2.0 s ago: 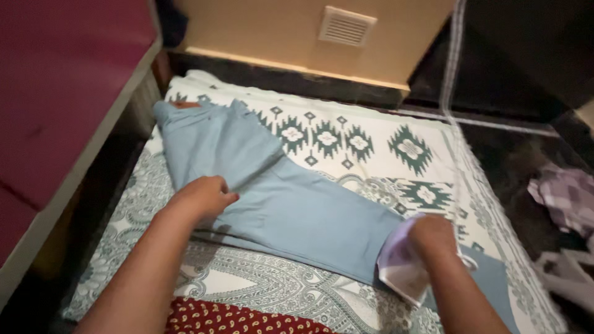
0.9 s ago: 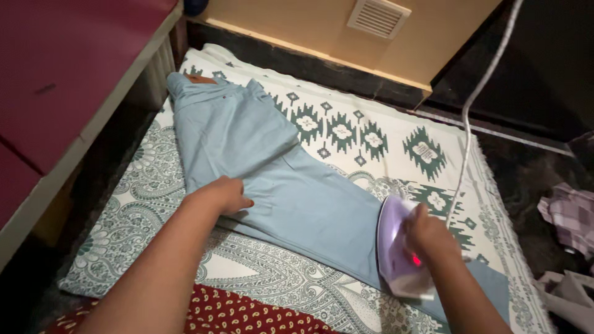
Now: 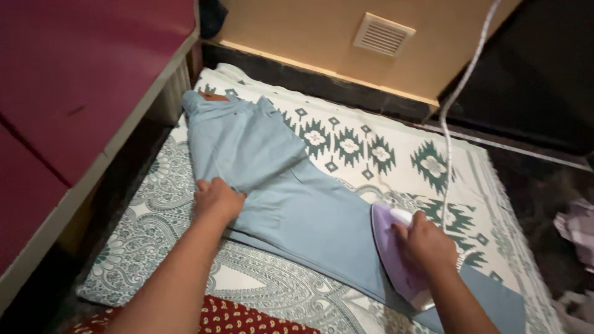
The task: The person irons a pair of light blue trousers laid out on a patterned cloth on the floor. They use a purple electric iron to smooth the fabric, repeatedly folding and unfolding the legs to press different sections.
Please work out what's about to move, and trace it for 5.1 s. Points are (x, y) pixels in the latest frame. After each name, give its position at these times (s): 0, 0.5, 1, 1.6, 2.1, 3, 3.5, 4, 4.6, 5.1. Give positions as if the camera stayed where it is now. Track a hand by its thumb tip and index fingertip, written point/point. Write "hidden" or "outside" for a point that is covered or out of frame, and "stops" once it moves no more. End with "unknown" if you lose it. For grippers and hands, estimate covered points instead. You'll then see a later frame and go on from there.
purple and white electric iron: (403, 252) (395, 259) (365, 232) (355, 216) (360, 216) (340, 235) (322, 237) (267, 217) (337, 238) (277, 214)
light blue trousers: (311, 206) (302, 204) (293, 193) (284, 187) (293, 191) (295, 186) (293, 183) (284, 170) (292, 184) (294, 175)
left hand: (244, 195)/(217, 184) (238, 188)/(215, 180) (228, 156)/(207, 144) (209, 112)/(201, 109) (183, 147)/(181, 145) (216, 206)/(178, 179) (217, 218)/(205, 223) (206, 176)/(197, 185) (204, 177)/(200, 182) (199, 172)/(195, 174)
right hand: (395, 225)/(418, 227) (386, 237)/(404, 231) (367, 225)/(379, 214) (361, 206)/(374, 199) (358, 200)/(375, 197) (331, 223)/(346, 210) (308, 230)/(319, 211) (250, 212)/(267, 193) (322, 227)/(336, 207) (257, 202)/(275, 184)

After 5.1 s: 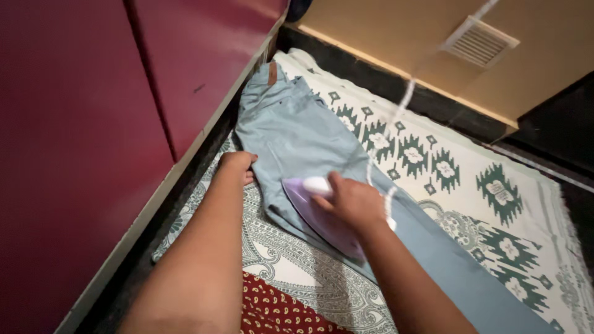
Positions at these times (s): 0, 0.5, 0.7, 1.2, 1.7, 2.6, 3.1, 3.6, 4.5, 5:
purple and white electric iron: (325, 212) (319, 211) (323, 226) (312, 204) (406, 256) (332, 197) (355, 215) stops
light blue trousers: (348, 176) (344, 177) (342, 181) (335, 168) (345, 192) (376, 222) (378, 223) (377, 231) (383, 229) (375, 206)
left hand: (257, 157)/(251, 158) (256, 157)/(251, 157) (256, 156)/(251, 158) (260, 160)/(251, 162) (276, 199)/(260, 202) (271, 211)/(259, 208) (270, 199)/(259, 198) (261, 194)/(257, 193) (271, 218)/(266, 221) (274, 152)/(242, 149)
right hand: (316, 199)/(335, 184) (306, 204)/(322, 189) (310, 223)/(325, 202) (300, 193)/(320, 179) (398, 244)/(416, 229) (320, 188)/(336, 175) (454, 312)/(457, 298) outside unknown

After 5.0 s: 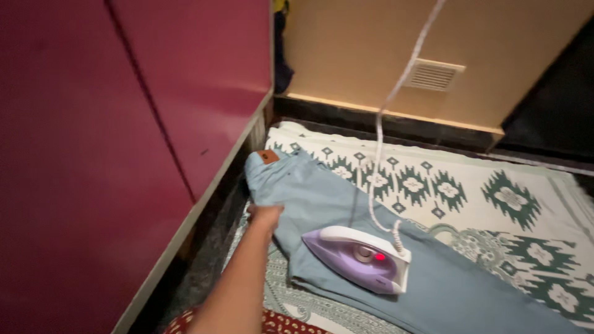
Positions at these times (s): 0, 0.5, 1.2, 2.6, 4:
purple and white electric iron: (360, 258) (351, 250) (323, 239) (315, 241) (329, 257)
light blue trousers: (385, 237) (361, 216) (355, 206) (359, 211) (355, 217)
left hand: (282, 206)/(256, 210) (262, 183)/(268, 186) (265, 191)/(267, 191) (269, 186)/(272, 197) (277, 187)/(272, 194)
right hand: (533, 325)/(539, 304) (358, 249)/(365, 229) (307, 224)/(333, 221) (296, 216)/(324, 222) (319, 247)/(343, 241)

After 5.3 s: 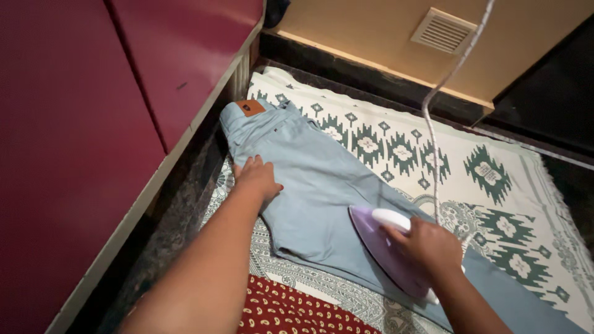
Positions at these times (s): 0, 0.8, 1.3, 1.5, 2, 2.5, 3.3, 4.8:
purple and white electric iron: (394, 249) (377, 247) (371, 248) (367, 233) (370, 227) (362, 234) (357, 227) (356, 226)
light blue trousers: (353, 213) (353, 213) (353, 213) (353, 213) (338, 194) (348, 196) stops
left hand: (281, 189)/(268, 167) (278, 179)/(267, 164) (305, 181)/(311, 159) (308, 154)/(322, 135) (286, 148)/(302, 126) (317, 172)/(315, 170) (316, 160)/(319, 150) (307, 162)/(299, 154)
right hand: (383, 228)/(412, 233) (365, 235)/(392, 233) (359, 240)/(387, 234) (357, 225)/(384, 222) (359, 215)/(384, 212) (352, 228)/(377, 220) (345, 223)/(371, 220) (346, 220)/(369, 217)

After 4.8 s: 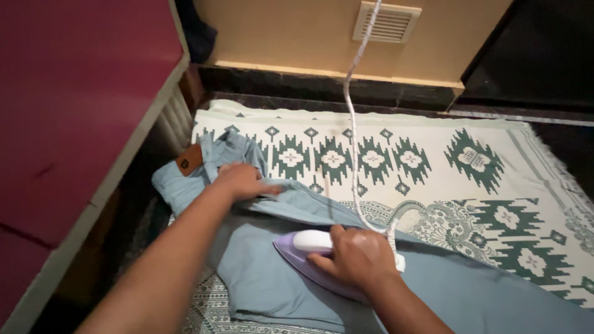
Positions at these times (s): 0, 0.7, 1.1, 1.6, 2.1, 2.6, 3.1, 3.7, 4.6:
purple and white electric iron: (327, 260) (326, 241) (377, 303) (387, 302) (393, 256) (403, 291) (423, 283) (419, 262) (445, 313)
light blue trousers: (316, 223) (330, 280) (336, 252) stops
left hand: (265, 191)/(256, 185) (273, 194)/(278, 190) (294, 273)/(300, 267) (294, 305)/(297, 301) (305, 315)/(306, 310) (307, 308)/(306, 292) (308, 309)/(319, 252) (305, 316)/(316, 245) (305, 316)/(309, 238)
right hand: (312, 257)/(340, 244) (308, 236)/(334, 223) (354, 293)/(384, 276) (369, 287)/(403, 272) (374, 244)/(408, 234) (387, 278)/(420, 264) (401, 256)/(439, 264) (399, 237)/(436, 245) (430, 299)/(465, 287)

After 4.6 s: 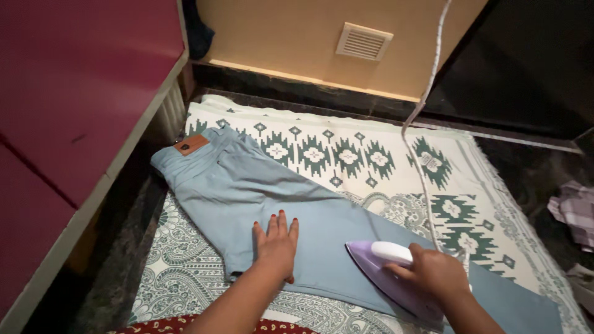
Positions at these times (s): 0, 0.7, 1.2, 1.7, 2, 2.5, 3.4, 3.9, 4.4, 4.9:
purple and white electric iron: (399, 276) (400, 236) (399, 237) (380, 267) (377, 260) (369, 239) (334, 273) (403, 318) (470, 310) (436, 210)
left hand: (287, 282)/(293, 218) (288, 282)/(292, 217) (288, 281)/(289, 216) (292, 282)/(283, 212) (299, 269)/(281, 211) (298, 251)/(280, 204) (265, 178)/(245, 168) (224, 173)/(230, 172) (213, 169)/(225, 172) (232, 163)/(237, 168)
right hand: (388, 265)/(415, 257) (386, 213)/(413, 226) (384, 216)/(412, 226) (367, 257)/(394, 249) (363, 242)/(391, 240) (355, 223)/(384, 223) (322, 274)/(346, 256) (391, 312)/(415, 296) (463, 295)/(495, 295) (446, 208)/(453, 195)

